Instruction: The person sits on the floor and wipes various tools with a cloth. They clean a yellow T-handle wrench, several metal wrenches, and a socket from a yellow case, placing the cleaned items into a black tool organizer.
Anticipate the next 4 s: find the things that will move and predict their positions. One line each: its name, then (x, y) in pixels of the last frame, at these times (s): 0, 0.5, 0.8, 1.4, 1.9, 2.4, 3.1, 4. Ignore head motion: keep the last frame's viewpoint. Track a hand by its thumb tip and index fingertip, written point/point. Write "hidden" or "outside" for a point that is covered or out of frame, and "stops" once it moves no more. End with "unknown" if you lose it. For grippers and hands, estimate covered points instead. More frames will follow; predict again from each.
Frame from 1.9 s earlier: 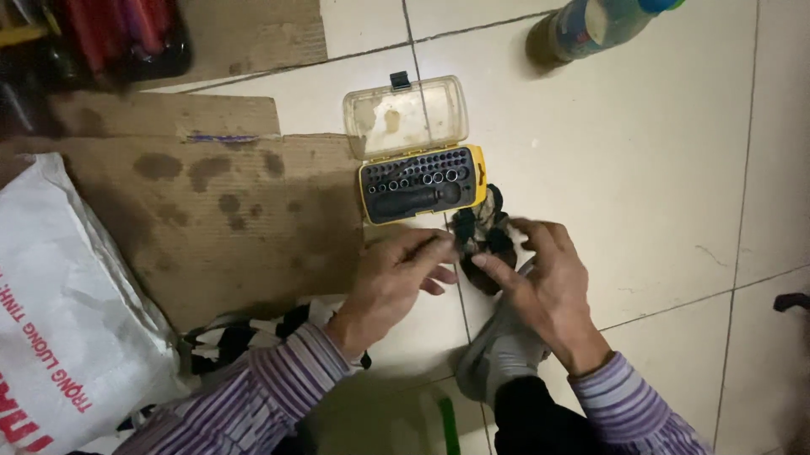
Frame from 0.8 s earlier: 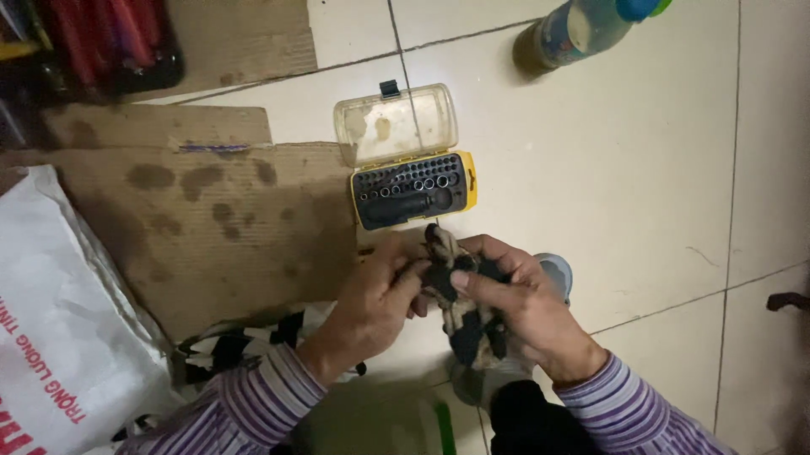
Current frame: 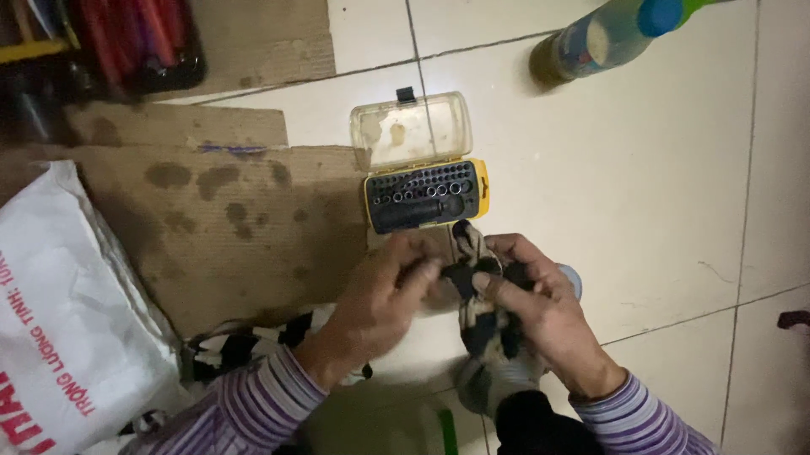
black and beige patterned cloth: (481, 293) (480, 293) (470, 285) (456, 261) (461, 280) (472, 281) stops
small metal socket: hidden (449, 285) (435, 285) (437, 277) (459, 244) (465, 187) stops
left hand: (435, 268)/(451, 253) (441, 281)/(451, 298) (427, 281)/(428, 260) (438, 267)/(434, 273) (446, 253)/(442, 243) (406, 251)/(401, 236) (401, 221)/(393, 220) (392, 219)/(379, 198)
right hand: (476, 282)/(469, 255) (466, 299)/(459, 262) (457, 289)/(468, 254) (418, 296)/(422, 278) (454, 252)/(458, 234) (465, 194)/(468, 183) (465, 186)/(471, 179) (472, 183)/(477, 177)

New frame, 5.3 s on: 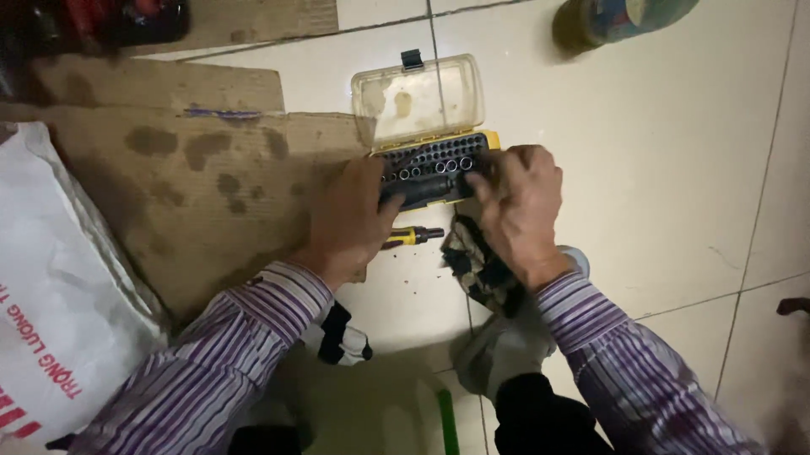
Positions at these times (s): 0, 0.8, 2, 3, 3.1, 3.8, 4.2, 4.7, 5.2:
left hand: (400, 193)/(387, 177) (433, 191)/(430, 151) (445, 203)/(436, 147) (455, 191)/(430, 137) (456, 182)/(427, 138) (451, 171)/(424, 145) stops
right hand: (472, 174)/(487, 159) (463, 168)/(471, 155) (464, 175)/(479, 163) (465, 182)/(474, 160) (463, 186)/(472, 160) (460, 188)/(469, 169) (456, 171)/(492, 168) (455, 162)/(483, 170) (455, 165)/(477, 172)

